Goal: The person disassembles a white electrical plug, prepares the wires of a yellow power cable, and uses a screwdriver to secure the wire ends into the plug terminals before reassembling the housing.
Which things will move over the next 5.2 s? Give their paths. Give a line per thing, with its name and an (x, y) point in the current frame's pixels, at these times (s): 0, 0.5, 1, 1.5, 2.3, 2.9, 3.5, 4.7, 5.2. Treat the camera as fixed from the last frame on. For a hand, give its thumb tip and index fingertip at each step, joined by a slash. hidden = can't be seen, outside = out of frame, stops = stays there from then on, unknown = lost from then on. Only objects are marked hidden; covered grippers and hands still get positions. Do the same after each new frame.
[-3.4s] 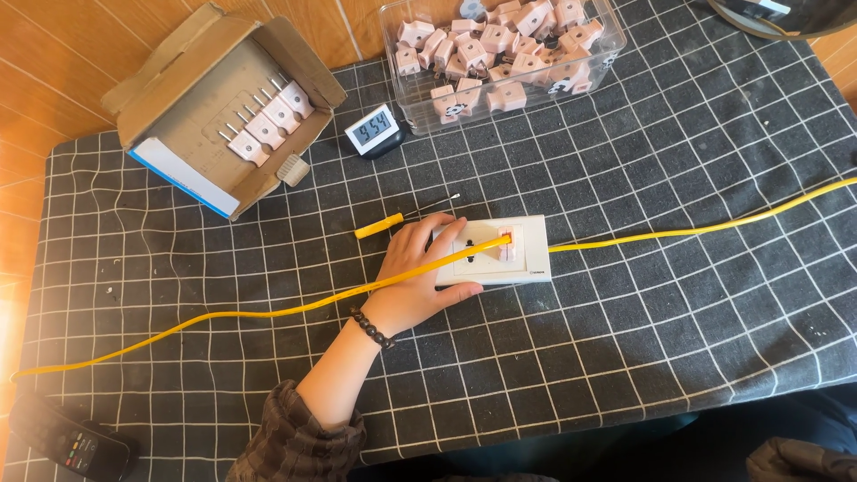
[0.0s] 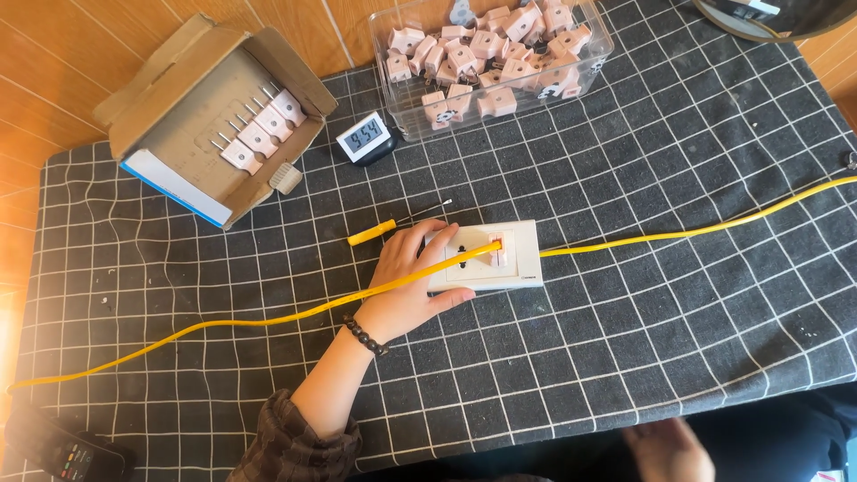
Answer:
right hand: (641, 458)/(621, 426) (613, 417)/(612, 423) (614, 436)/(612, 453) unknown

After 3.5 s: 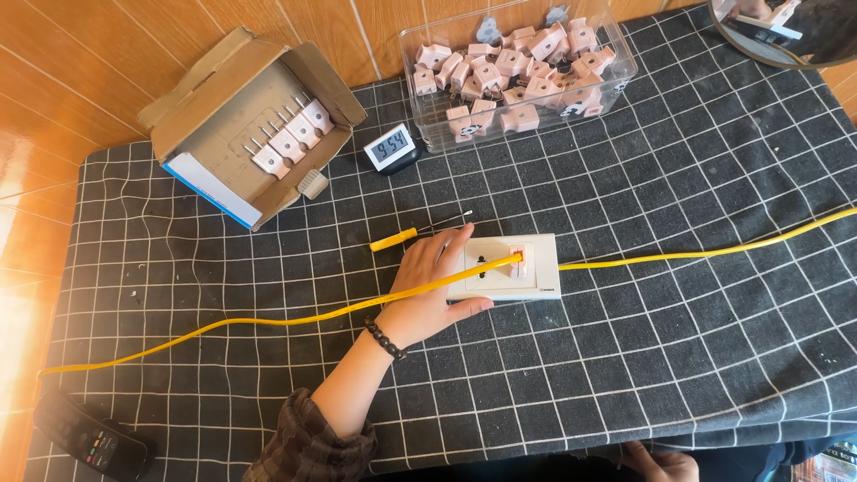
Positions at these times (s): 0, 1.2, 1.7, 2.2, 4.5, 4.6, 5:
left hand: (489, 304)/(474, 231) (488, 305)/(475, 239) (488, 305)/(473, 236) (488, 306)/(470, 228) (490, 303)/(477, 231) (490, 305)/(475, 231) (664, 442)/(673, 414)

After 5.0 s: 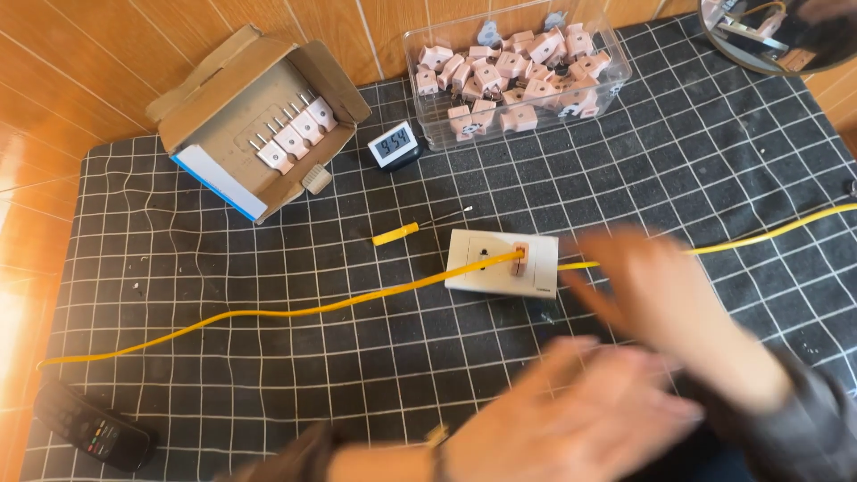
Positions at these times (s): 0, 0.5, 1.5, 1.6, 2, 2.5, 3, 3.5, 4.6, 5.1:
white socket box: (502, 264) (502, 264) (502, 264) (502, 264) (513, 269) (527, 224) (634, 176) stops
pale pink plug housing: (517, 261) (517, 261) (517, 261) (517, 261) (522, 270) (531, 284) (514, 246) (513, 244) (508, 238) (504, 230)
yellow power cable: (288, 313) (288, 313) (288, 313) (288, 313) (288, 313) (291, 326) (285, 335) (285, 329) (276, 326) (278, 324)
yellow-handled screwdriver: (414, 228) (414, 228) (414, 228) (414, 228) (414, 228) (414, 228) (414, 228) (414, 228) (432, 252) (436, 249)
left hand: (656, 418)/(664, 391) outside (336, 13)/(335, 22) (431, 117)/(443, 103) (546, 277)/(531, 251) (533, 305)/(529, 311) (505, 275)/(516, 260) (506, 276)/(505, 272) (430, 261)/(434, 242) (426, 256)/(440, 243)
right hand: (566, 275)/(568, 246) (561, 110)/(562, 114) unknown

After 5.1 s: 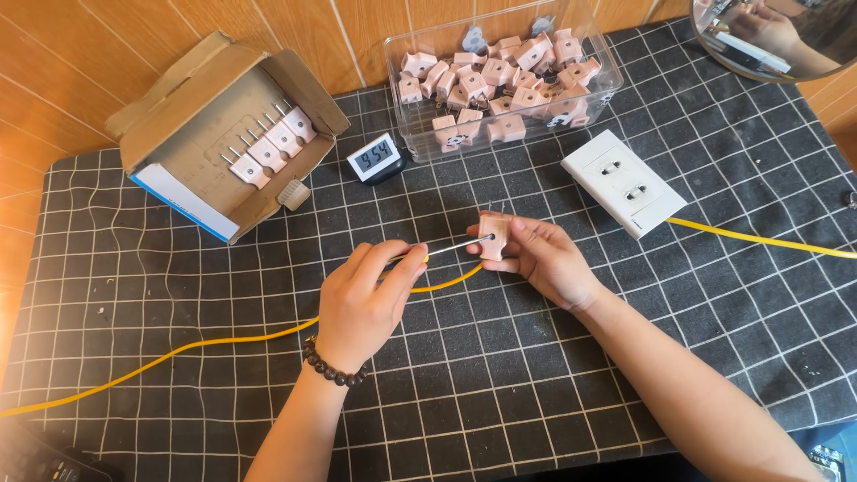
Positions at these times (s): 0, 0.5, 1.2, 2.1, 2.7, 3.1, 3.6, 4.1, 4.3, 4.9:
yellow power cable: (261, 337) (262, 332) (266, 332) (267, 331) (266, 324) stops
left hand: (414, 264)/(428, 250) (406, 260)/(426, 248) (413, 254)/(422, 252) (403, 249)/(418, 257) (422, 259)/(424, 236) (415, 250)/(421, 241) (424, 256)/(427, 232) (423, 261)/(432, 234) (416, 249)/(428, 249) (425, 260)/(432, 235)
right hand: (508, 220)/(480, 212) (500, 234)/(495, 214) (498, 237)/(497, 214) (496, 245)/(496, 221) (493, 239)/(491, 218) (497, 234)/(497, 213) stops

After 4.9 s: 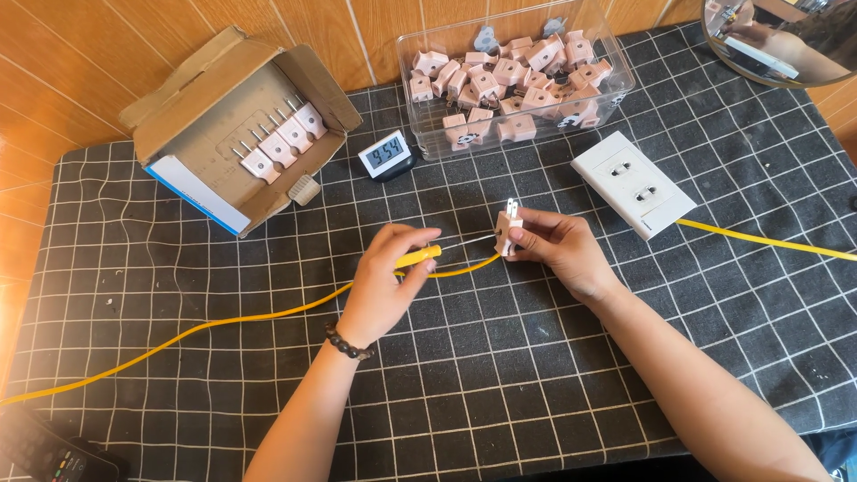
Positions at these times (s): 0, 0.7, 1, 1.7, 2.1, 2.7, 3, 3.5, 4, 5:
pale pink plug housing: (508, 233) (510, 236) (512, 239) (558, 209) (550, 216) (543, 210) stops
yellow-handled screwdriver: (434, 250) (433, 260) (449, 277) (462, 291) (462, 293) (462, 290) (437, 253) (438, 257) (438, 262) (431, 255)
pale pink plug cover half: hidden (521, 231) (524, 235) (572, 209) hidden hidden hidden (573, 212) stops
left hand: (430, 258)/(437, 233) (424, 249)/(432, 246) (455, 289)/(447, 271) (448, 289)/(456, 277) (448, 293)/(457, 280) (459, 294)/(462, 273) (435, 262)/(438, 243) (428, 262)/(440, 248) (422, 256)/(436, 252) (414, 246)/(429, 241)
right hand: (508, 234)/(507, 212) (503, 234)/(501, 213) (510, 231)/(503, 216) (546, 208)/(555, 192) (538, 220)/(555, 192) (529, 221)/(526, 220) (529, 221)/(526, 220) (523, 226)/(520, 225) (517, 229)/(515, 228) (514, 229)/(512, 226)

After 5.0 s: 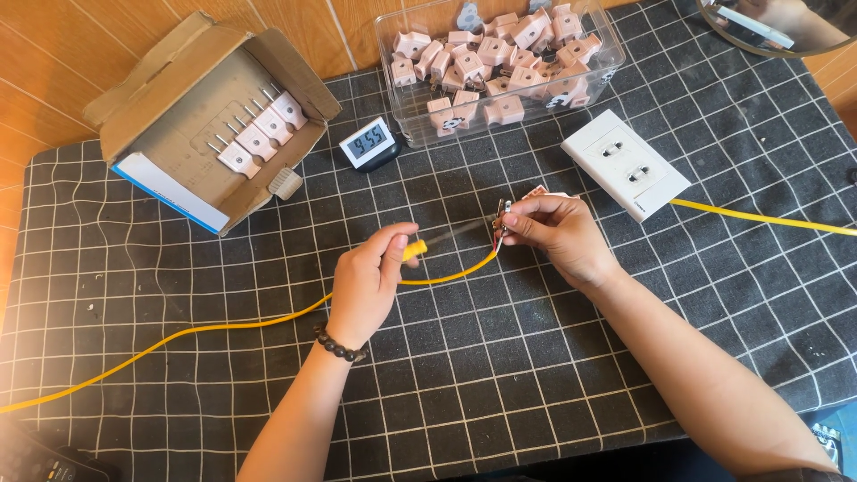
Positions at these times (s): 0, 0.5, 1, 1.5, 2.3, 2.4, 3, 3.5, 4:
yellow-handled screwdriver: (420, 246) (448, 283) (444, 280) (450, 292) (422, 247) stops
metal plug prong: (506, 214) (514, 205) (552, 217) hidden hidden hidden hidden hidden hidden
metal plug prong: (498, 217) (493, 209) (490, 200) (499, 211) (501, 226) stops
left hand: (403, 239)/(419, 232) (438, 282)/(443, 270) (435, 276)/(440, 263) (443, 280)/(447, 273) (418, 254)/(421, 237) (418, 255)/(422, 238) (410, 255)/(427, 247) (408, 250)/(418, 240) (424, 256)/(425, 232)
right hand: (506, 216)/(504, 213) (514, 204)/(518, 203) (521, 207)/(521, 204) (507, 208)/(498, 205) (509, 216)/(502, 209) (509, 217)/(502, 210) (502, 219)/(497, 214) stops

